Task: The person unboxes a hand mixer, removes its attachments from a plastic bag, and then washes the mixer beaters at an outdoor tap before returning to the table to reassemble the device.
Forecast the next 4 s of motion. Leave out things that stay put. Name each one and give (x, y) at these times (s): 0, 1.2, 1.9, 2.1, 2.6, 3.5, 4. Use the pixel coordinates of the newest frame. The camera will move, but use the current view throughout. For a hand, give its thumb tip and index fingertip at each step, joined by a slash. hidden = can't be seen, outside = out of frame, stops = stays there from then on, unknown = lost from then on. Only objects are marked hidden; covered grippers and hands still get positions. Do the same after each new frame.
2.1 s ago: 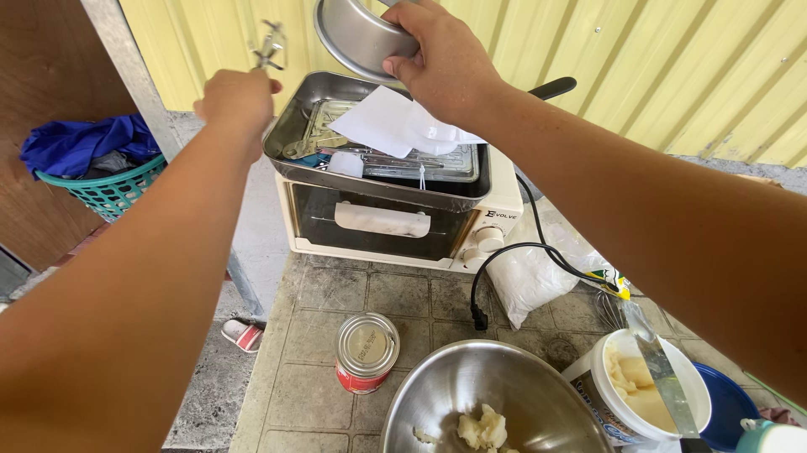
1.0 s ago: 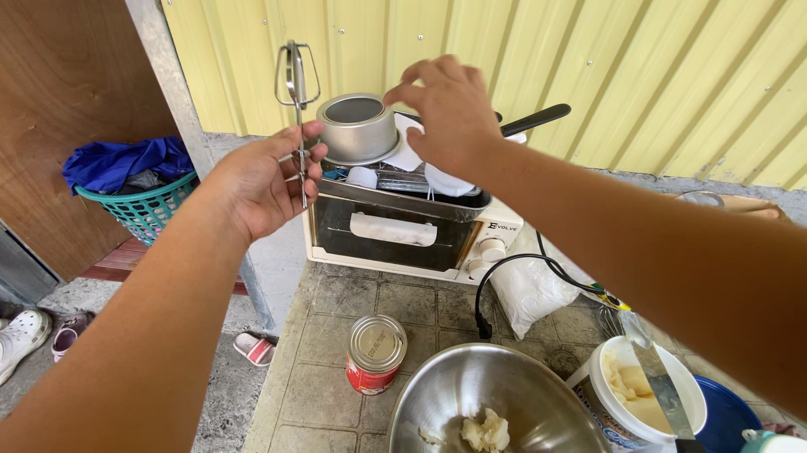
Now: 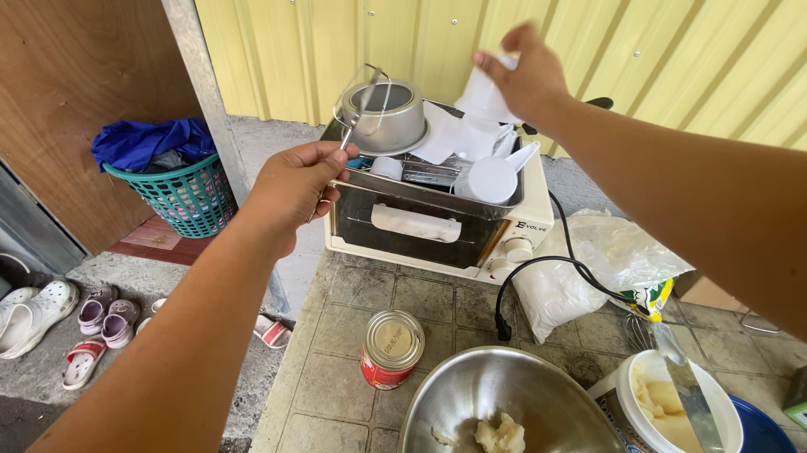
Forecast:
metal mixer beater: (358, 113) (342, 70) (349, 65) (349, 63) (330, 60) (381, 45) (381, 44)
metal mixer beater: hidden (427, 159) (402, 140) (403, 116) (402, 45) (425, 43) (423, 40)
small round metal cake pan: (385, 117) (379, 112) (387, 100) stops
left hand: (342, 153)/(358, 153) (379, 139)/(329, 103) (357, 92)/(352, 96) (350, 88)/(347, 100) (329, 90)/(335, 90) (382, 43)/(395, 25) (382, 51)/(398, 35)
right hand: (473, 59)/(510, 42) (436, 172)/(442, 159) (441, 157)/(447, 153) (440, 140)/(441, 136) (426, 81)/(423, 87) (419, 54)/(417, 64) (419, 50)/(421, 63)

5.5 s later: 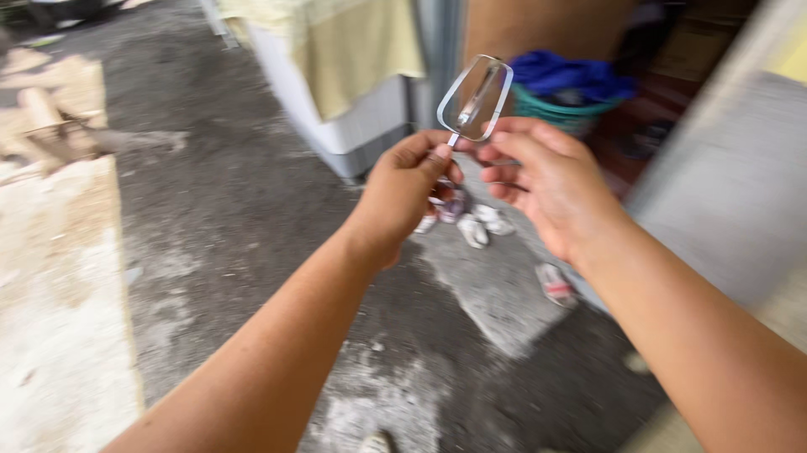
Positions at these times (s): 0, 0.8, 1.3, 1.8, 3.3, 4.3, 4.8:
metal mixer beater: (469, 111) outside outside outside outside outside outside
left hand: (443, 148)/(462, 149) outside outside outside outside outside outside
right hand: (502, 141)/(490, 137) outside outside outside outside outside outside

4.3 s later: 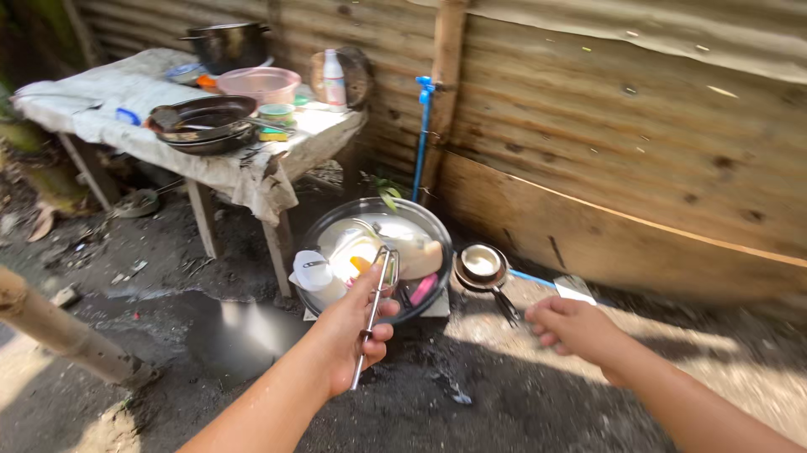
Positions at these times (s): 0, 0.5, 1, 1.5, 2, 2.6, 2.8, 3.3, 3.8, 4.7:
metal mixer beater: (377, 299) (381, 139) (410, 115) (420, 132) (353, 145) (312, 177) (317, 175) (309, 177) (319, 158) (372, 94)
green and yellow sponge: (274, 133) (274, 133) (274, 133) (274, 133) (274, 133) (287, 88) (276, 80) (271, 107) (297, 85) (401, 98)
left hand: (372, 273)/(382, 294) (374, 125)/(386, 134) (410, 109)/(415, 113) (418, 119)/(422, 119) (357, 145)/(363, 156) (319, 180)/(314, 183) (324, 178)/(319, 181) (317, 176)/(307, 185) (320, 158)/(332, 169) (373, 99)/(382, 105)
right hand: (531, 315)/(530, 323) (432, 113)/(439, 119) (415, 67)/(427, 62) (431, 112)/(432, 105) (365, 118)/(373, 125) (288, 94)/(290, 95) (291, 89)/(288, 85) (272, 120)/(272, 109) (300, 69)/(302, 74) (398, 94)/(397, 99)

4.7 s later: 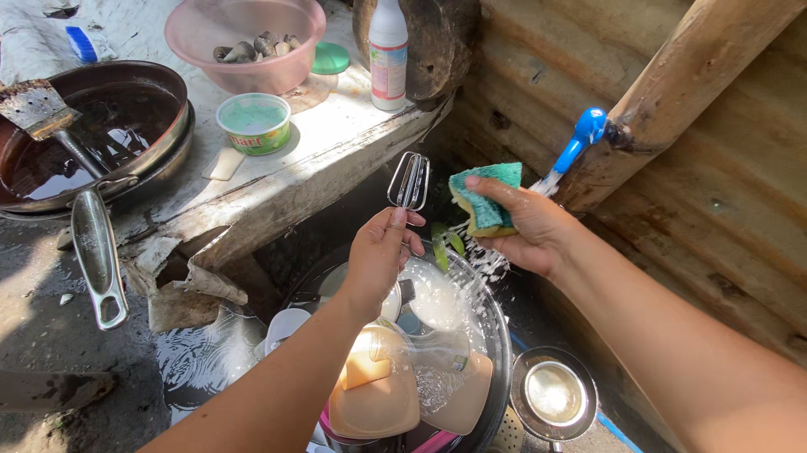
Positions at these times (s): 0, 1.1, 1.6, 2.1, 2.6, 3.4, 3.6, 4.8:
metal mixer beater: (407, 191) (484, 212) (435, 204) (456, 190) (472, 214) (487, 223) (499, 233) (452, 176)
green and yellow sponge: (487, 198) (511, 224) (592, 225) (520, 198) (503, 229) (532, 211) (522, 248) (465, 230)
left hand: (402, 211)/(424, 223) (461, 241)/(452, 258) (426, 232)/(432, 260) (441, 229)/(427, 249) (437, 233)/(420, 282) (466, 236)/(442, 280) (473, 249)/(444, 292) (402, 229)/(407, 235)
right hand: (481, 188)/(476, 191) (489, 214)/(487, 218) (569, 205)/(564, 201) (508, 181)/(484, 185) (478, 211)/(454, 215) (495, 213)/(508, 214) (489, 228)/(479, 238) (446, 219)/(436, 226)

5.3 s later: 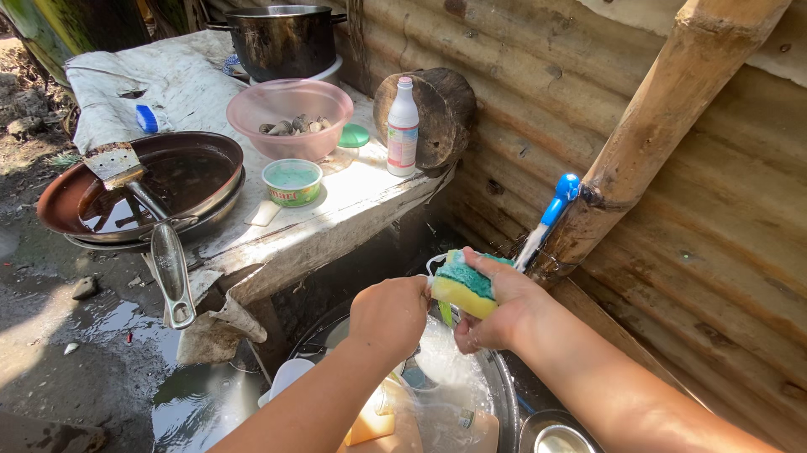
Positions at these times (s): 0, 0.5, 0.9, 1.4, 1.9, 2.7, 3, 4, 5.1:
metal mixer beater: (438, 267) (380, 245) (386, 238) (387, 232) (407, 264) (378, 242) (390, 241) (374, 291) (255, 283)
green and yellow sponge: (465, 283) (550, 256) (426, 270) (414, 278) (427, 299) (435, 265) (414, 294) (540, 306) (376, 273)
left hand: (424, 297)/(429, 302) (361, 272)/(359, 290) (362, 268)/(360, 276) (365, 272)/(365, 283) (388, 312)/(394, 322) (344, 278)/(344, 259) (365, 292)/(372, 268) (366, 316)/(366, 346) (288, 281)/(303, 276)
right hand: (466, 247)/(463, 271) (544, 241)/(536, 213) (418, 248)/(400, 249) (382, 269)/(376, 268) (405, 291)/(402, 292) (417, 267)/(411, 253) (397, 286)/(385, 277) (525, 285)/(513, 285) (364, 257)/(354, 284)

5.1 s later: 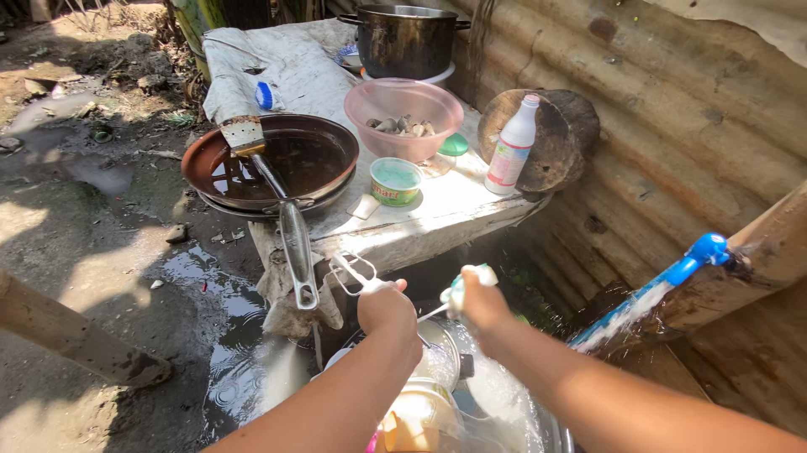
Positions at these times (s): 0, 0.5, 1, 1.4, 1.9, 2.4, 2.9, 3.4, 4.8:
metal mixer beater: (357, 274) (446, 314) (596, 297) (612, 313) (628, 340) (620, 330) (637, 344) (647, 345) (608, 325)
green and yellow sponge: (464, 288) (391, 161) (415, 170) stops
left hand: (388, 280)/(402, 278) (444, 309)/(454, 324) (586, 297)/(583, 318) (615, 305)/(627, 319) (631, 298)/(631, 295) (606, 293)/(624, 315) (635, 302)/(638, 301) (657, 308)/(650, 311) (599, 300)/(601, 309)
right hand: (459, 271)/(443, 296) (473, 168)/(462, 188) (624, 293)/(625, 290) (629, 307)/(622, 308) (641, 302)/(635, 305) (623, 295)/(612, 299) (660, 311)/(652, 308) (666, 321)/(658, 320) (615, 295)/(611, 297)

